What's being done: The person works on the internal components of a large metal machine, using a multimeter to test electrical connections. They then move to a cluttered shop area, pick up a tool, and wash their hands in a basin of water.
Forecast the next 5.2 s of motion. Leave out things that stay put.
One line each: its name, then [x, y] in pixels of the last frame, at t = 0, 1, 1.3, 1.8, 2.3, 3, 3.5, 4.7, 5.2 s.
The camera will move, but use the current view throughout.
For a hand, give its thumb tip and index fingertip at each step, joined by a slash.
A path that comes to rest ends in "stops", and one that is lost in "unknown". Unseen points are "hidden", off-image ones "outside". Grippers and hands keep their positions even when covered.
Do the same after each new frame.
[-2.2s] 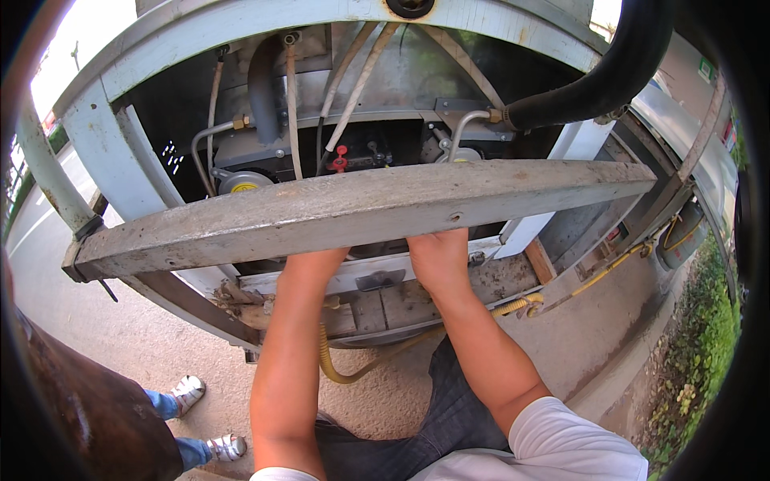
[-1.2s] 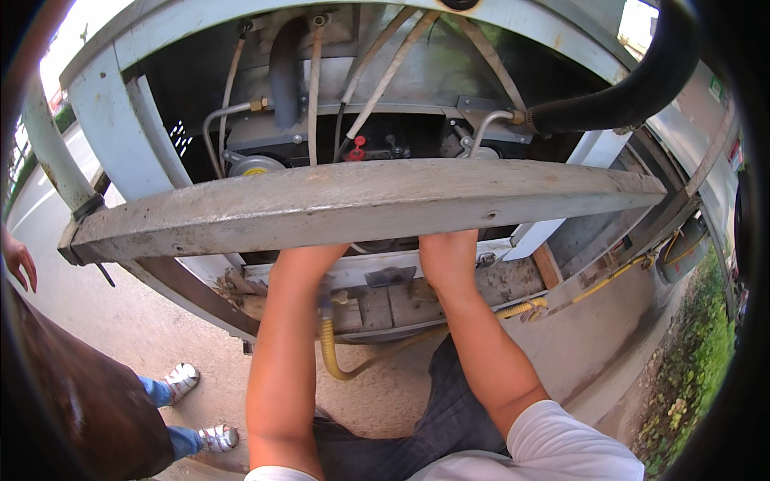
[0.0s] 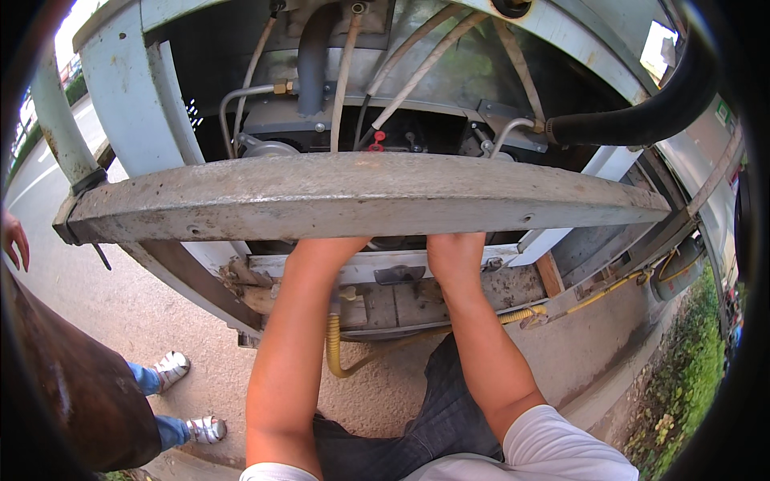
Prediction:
left hand: [374, 200]/[373, 174] [377, 200]/[379, 176] [374, 197]/[370, 173] [378, 199]/[375, 173] [380, 195]/[381, 175] [385, 228]/[387, 206] [398, 246]/[403, 213] [387, 255]/[378, 213] [409, 424]/[408, 385]
right hand: [432, 205]/[436, 190] [428, 210]/[429, 196] [422, 210]/[428, 195] [415, 214]/[418, 195] [419, 213]/[419, 202] [492, 261]/[497, 247] [445, 218]/[448, 209] [426, 229]/[431, 208] [577, 332]/[581, 305]

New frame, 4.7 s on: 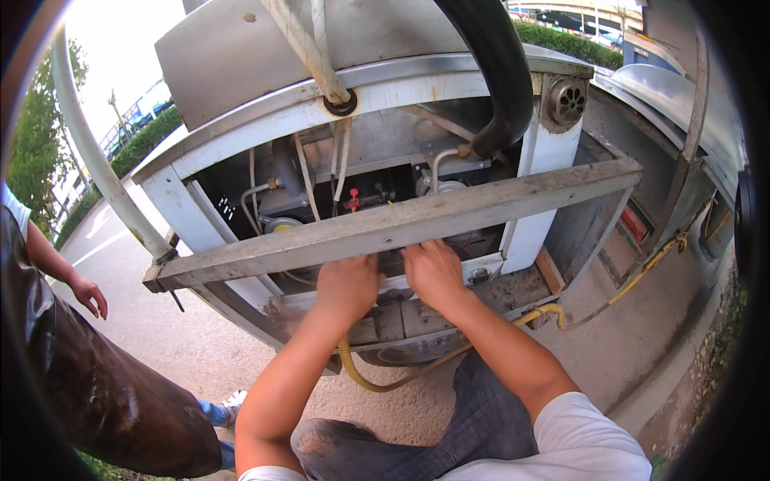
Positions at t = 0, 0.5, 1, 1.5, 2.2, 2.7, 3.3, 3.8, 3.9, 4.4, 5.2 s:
left hand: [382, 282]/[371, 251] [384, 405]/[391, 378] [239, 280]/[227, 260] [241, 291]/[228, 272] [285, 280]/[297, 276] [293, 305]/[296, 279] [245, 428]/[246, 423] [276, 436]/[265, 445] [292, 428]/[275, 439] outside [536, 428]/[540, 415]
right hand: [409, 256]/[410, 239] [457, 316]/[454, 293] [442, 229]/[456, 209] [443, 273]/[477, 236] [470, 331]/[485, 253] [489, 369]/[489, 315] outside unknown

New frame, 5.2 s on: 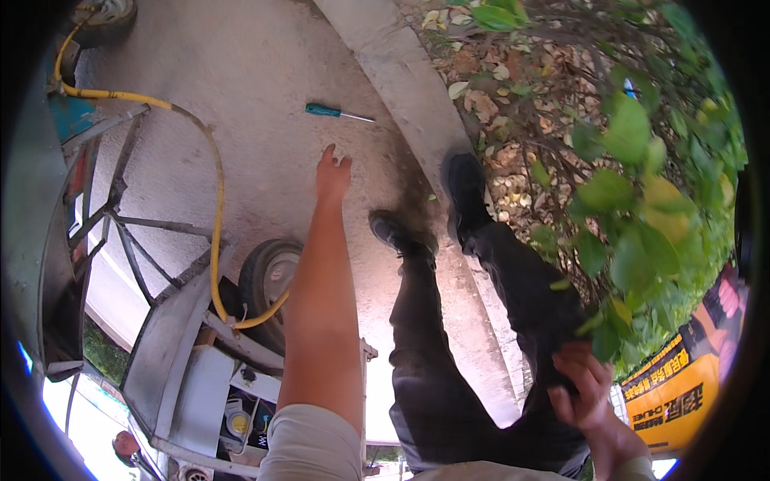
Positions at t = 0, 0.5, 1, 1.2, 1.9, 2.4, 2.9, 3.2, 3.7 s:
teal-handled screwdriver: [333, 112] [331, 115] [329, 194] [352, 263] hidden hidden hidden hidden hidden
left hand: [348, 157]/[332, 146] [355, 108]/[331, 107] [347, 201]/[344, 200] [362, 273]/[346, 268] unknown
right hand: [552, 387]/[562, 365] [577, 377]/[584, 354] [538, 388]/[549, 375] [489, 389]/[504, 374] unknown

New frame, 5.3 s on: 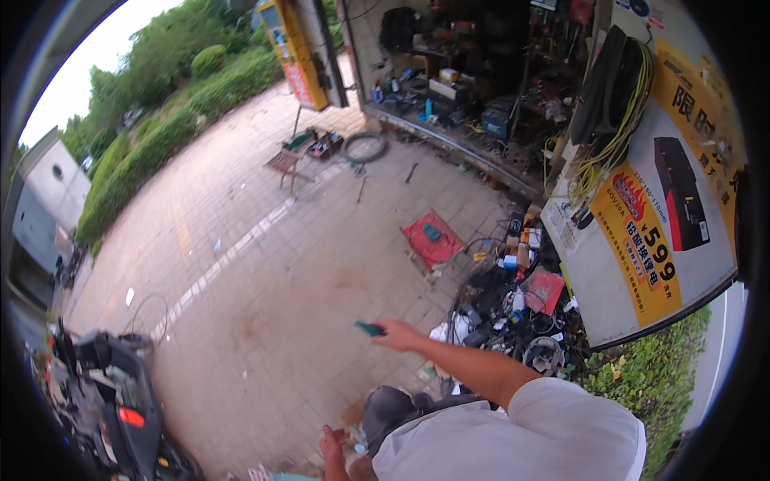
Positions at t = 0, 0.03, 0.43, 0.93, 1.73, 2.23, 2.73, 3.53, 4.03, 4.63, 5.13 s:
teal-handled screwdriver: [369, 328] [357, 326] [306, 281] [257, 291] [337, 190] [352, 136] [402, 103] [420, 75] [432, 57] [506, 24] [541, 20]
teal multimeter with test leads: [432, 233] [432, 233] [432, 233] [432, 233] [431, 244] [476, 129] [450, 57] [442, 58] [461, 62] [488, 73] [490, 61]
left hand: [329, 426]/[340, 429] [325, 414]/[337, 415] [311, 295]/[320, 299] [263, 297]/[260, 300] [350, 177]/[347, 182] [350, 141]/[349, 147] [375, 112]/[377, 115] [401, 98]/[401, 100] [432, 76]/[434, 78] [518, 49]/[521, 51] [557, 43]/[561, 47]
right hand: [373, 342]/[372, 327] [363, 342]/[362, 328] [329, 301]/[331, 295] [428, 258]/[425, 264] [435, 257]/[430, 266] [491, 150]/[483, 153] [456, 65]/[455, 70] [446, 66]/[446, 70] [468, 85]/[469, 84] [493, 98]/[493, 99] [487, 85]/[493, 88]

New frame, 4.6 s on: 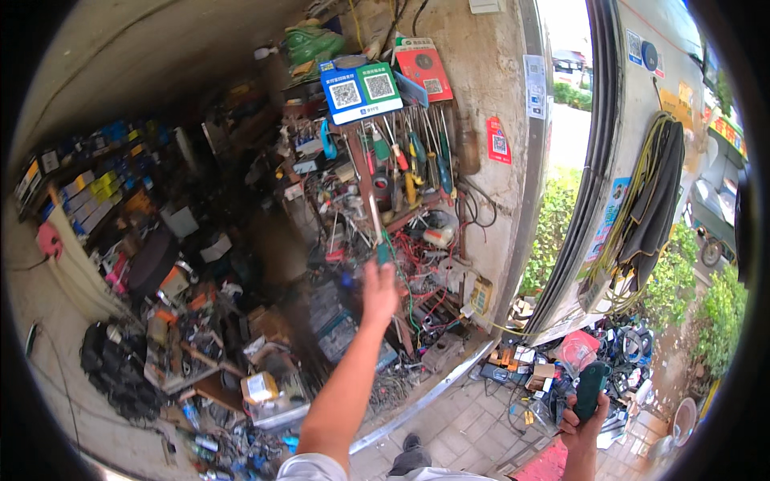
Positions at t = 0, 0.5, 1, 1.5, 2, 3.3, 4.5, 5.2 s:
teal-handled screwdriver: [383, 248] [410, 166] stops
teal multimeter with test leads: [588, 391] [578, 380] [570, 350] [528, 348] [509, 337] [461, 297] [481, 319] [489, 301]
left hand: [385, 266]/[384, 261] [414, 179]/[416, 179] [447, 256]/[459, 260] [512, 382]/[518, 363] [500, 365]/[506, 346] [452, 324]/[457, 309] [466, 342]/[469, 331] [482, 346]/[491, 324]
right hand: [605, 391]/[584, 392] [600, 397]/[582, 387] [550, 372]/[556, 355] [511, 359]/[528, 352] [505, 384]/[504, 376] [586, 368]/[581, 356] [533, 300]/[540, 302] [505, 325]/[512, 301]

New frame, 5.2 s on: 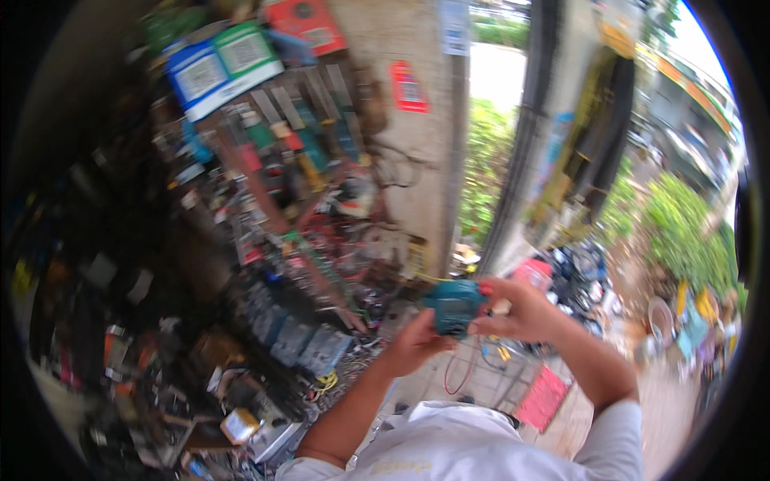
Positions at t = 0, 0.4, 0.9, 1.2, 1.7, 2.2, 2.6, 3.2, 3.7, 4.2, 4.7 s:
teal multimeter with test leads: [454, 307] [510, 285] [470, 335] [436, 346] [307, 349] [353, 316] [374, 304] [338, 304] [299, 304] [278, 309] [197, 216]
left hand: [452, 341]/[454, 310] [380, 378]/[380, 375] [266, 387]/[271, 384] [234, 368]/[243, 362] [272, 327]/[279, 316] [324, 321]/[326, 312] [352, 360]/[352, 358] [328, 378]/[331, 373] [304, 350]/[294, 331] [295, 333]/[281, 310] [206, 224]/[188, 216]
right hand: [478, 323]/[477, 290] [523, 285]/[517, 272] [478, 338]/[477, 321] [442, 348]/[440, 328] [323, 360]/[333, 344] [365, 335]/[375, 327] [395, 329]/[398, 327] [348, 333]/[357, 328] [291, 337]/[307, 330] [293, 336]/[305, 323] [418, 367]/[422, 364]

